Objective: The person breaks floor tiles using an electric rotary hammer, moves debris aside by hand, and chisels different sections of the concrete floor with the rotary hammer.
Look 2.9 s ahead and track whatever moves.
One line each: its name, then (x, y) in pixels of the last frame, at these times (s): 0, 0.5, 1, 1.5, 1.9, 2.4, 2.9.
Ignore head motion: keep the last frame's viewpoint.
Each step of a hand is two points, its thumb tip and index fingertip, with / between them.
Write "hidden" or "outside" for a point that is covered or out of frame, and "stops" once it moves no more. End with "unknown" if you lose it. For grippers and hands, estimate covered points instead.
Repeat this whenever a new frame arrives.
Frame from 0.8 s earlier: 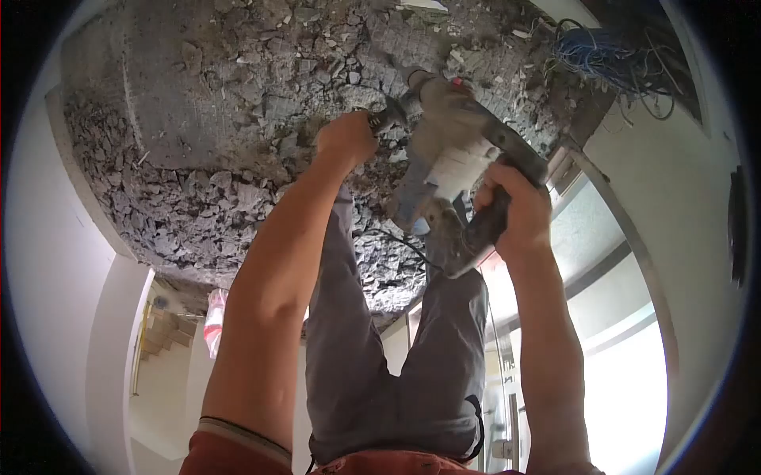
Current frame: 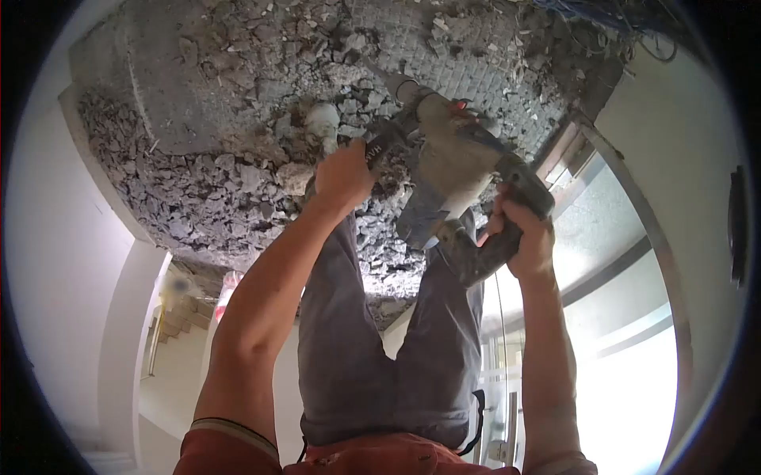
dusty grey and blue rotary hammer: (454, 170) (469, 159) (498, 130) (478, 105) (482, 91) (430, 78) (460, 79)
left hand: (370, 169)/(356, 154) (391, 143)/(386, 125) (423, 139)/(409, 127) (390, 101)/(383, 85) (395, 106)/(388, 97) (342, 72)/(341, 60) (366, 87)/(360, 78)
right hand: (508, 203)/(501, 186) (504, 174)/(506, 174) (549, 128)/(550, 137) (519, 106)/(518, 108) (524, 81)/(525, 96) (467, 60)/(469, 67) (516, 97)/(516, 111)

